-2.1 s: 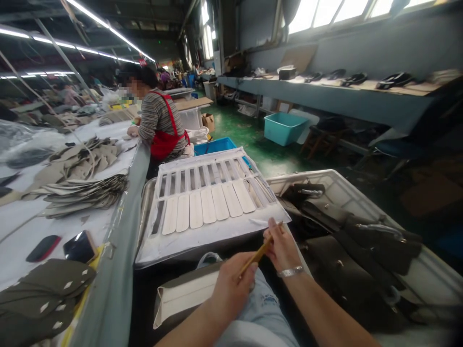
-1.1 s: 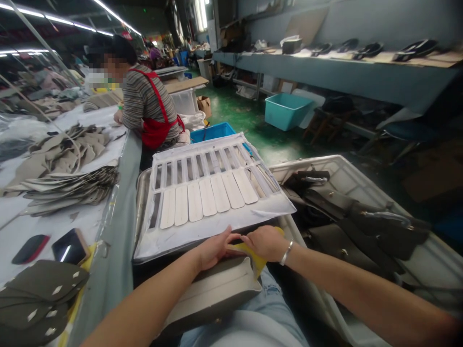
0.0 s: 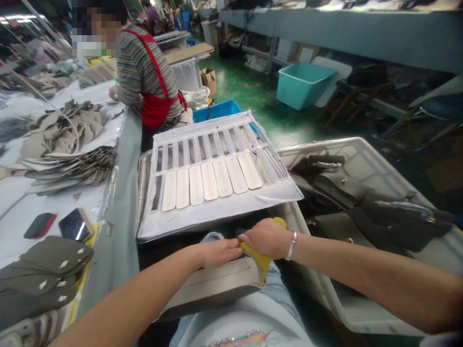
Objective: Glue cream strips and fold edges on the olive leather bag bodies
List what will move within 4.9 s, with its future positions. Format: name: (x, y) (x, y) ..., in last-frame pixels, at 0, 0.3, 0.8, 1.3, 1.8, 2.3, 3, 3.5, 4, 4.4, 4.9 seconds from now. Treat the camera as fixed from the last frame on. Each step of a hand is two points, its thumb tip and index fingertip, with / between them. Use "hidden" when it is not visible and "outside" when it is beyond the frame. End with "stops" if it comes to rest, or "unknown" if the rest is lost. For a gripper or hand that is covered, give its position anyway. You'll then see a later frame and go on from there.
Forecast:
yellow plastic scraper tool: (261, 258) (264, 270) (277, 274) (312, 299) (281, 284) (274, 283) (258, 280) (268, 307) (290, 251) (282, 240) (257, 214)
olive leather bag body with cream base: (213, 282) (214, 287) (211, 286) (207, 291) (196, 283) (194, 281) (189, 285) (184, 290) (186, 286) stops
left hand: (244, 250)/(248, 256) (251, 256)/(252, 255) (246, 249)/(254, 248) (255, 294)/(256, 242) (252, 286)/(261, 238) (240, 282)/(259, 243) (231, 282)/(234, 243) (240, 310)/(236, 251) (241, 294)/(242, 260) (252, 276)/(242, 242) (253, 284)/(239, 251)
right hand: (241, 237)/(253, 243) (246, 243)/(260, 253) (255, 247)/(274, 262) (301, 288)/(297, 288) (280, 282)/(282, 281) (270, 279)/(272, 278) (254, 271)/(257, 274) (263, 309)/(267, 310) (270, 250)/(270, 243) (264, 238)/(260, 236) (242, 219)/(240, 219)

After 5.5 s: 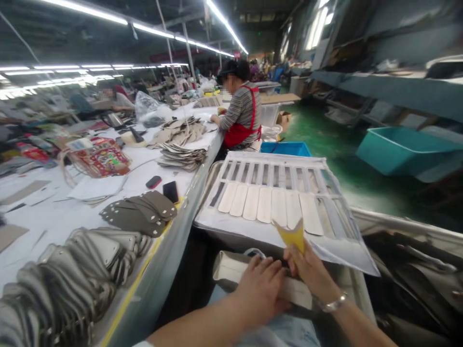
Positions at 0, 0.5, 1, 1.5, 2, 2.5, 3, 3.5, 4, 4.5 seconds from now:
yellow plastic scraper tool: (294, 240) (252, 253) (226, 246) (225, 251) (230, 252) (243, 265) (286, 272) (253, 326) (230, 322) (204, 305)
olive leather bag body with cream base: (242, 273) (259, 279) (258, 276) (258, 281) (255, 279) (256, 272) (253, 276) (250, 280) (257, 281) (254, 280)
left hand: (284, 299)/(279, 267) (208, 249)/(227, 249) (200, 252)/(225, 256) (208, 259)/(219, 258) (210, 258)/(221, 266) (219, 247)/(228, 246) (217, 256)/(227, 250) (213, 255)/(218, 254) (205, 250)/(222, 248) (199, 251)/(219, 248)
right hand: (287, 246)/(284, 251) (244, 246)/(250, 247) (207, 240)/(218, 239) (208, 248)/(216, 245) (211, 244)/(222, 246) (228, 245)/(237, 253) (280, 259)/(281, 271) (248, 304)/(241, 295) (229, 298)/(231, 305) (210, 286)/(206, 295)

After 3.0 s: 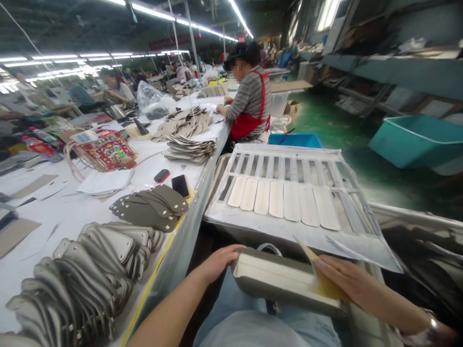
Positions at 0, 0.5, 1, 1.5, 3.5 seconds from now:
yellow plastic scraper tool: (323, 278) (293, 339) (261, 329) (228, 308) (245, 290)
left hand: (239, 256)/(249, 249) (234, 254)/(239, 253) (225, 249)/(242, 247) (219, 250)/(239, 247) (263, 249)/(254, 257)
right hand: (315, 262)/(315, 276) (287, 314)/(273, 301) (258, 303)/(260, 309) (234, 288)/(229, 296) (245, 276)/(238, 287)

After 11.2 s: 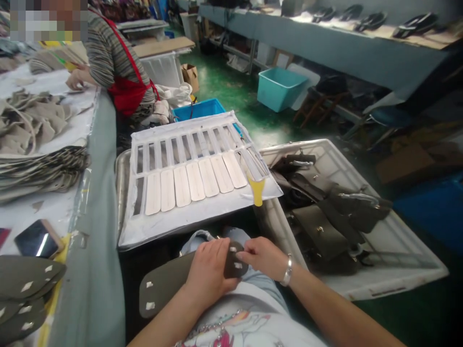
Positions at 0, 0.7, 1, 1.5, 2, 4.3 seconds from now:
olive oval base panel with metal studs: (182, 280) (185, 271) (183, 275) (186, 274) (169, 285) (185, 283)
left hand: (234, 276)/(231, 242) (236, 276)/(237, 242) (240, 278)/(240, 251) (130, 297)/(127, 285) (131, 299)/(127, 311) (171, 338)/(170, 302)
right hand: (239, 254)/(250, 262) (240, 254)/(251, 261) (236, 252)/(249, 253) (199, 280)/(187, 245) (171, 298)/(155, 267) (212, 300)/(199, 289)

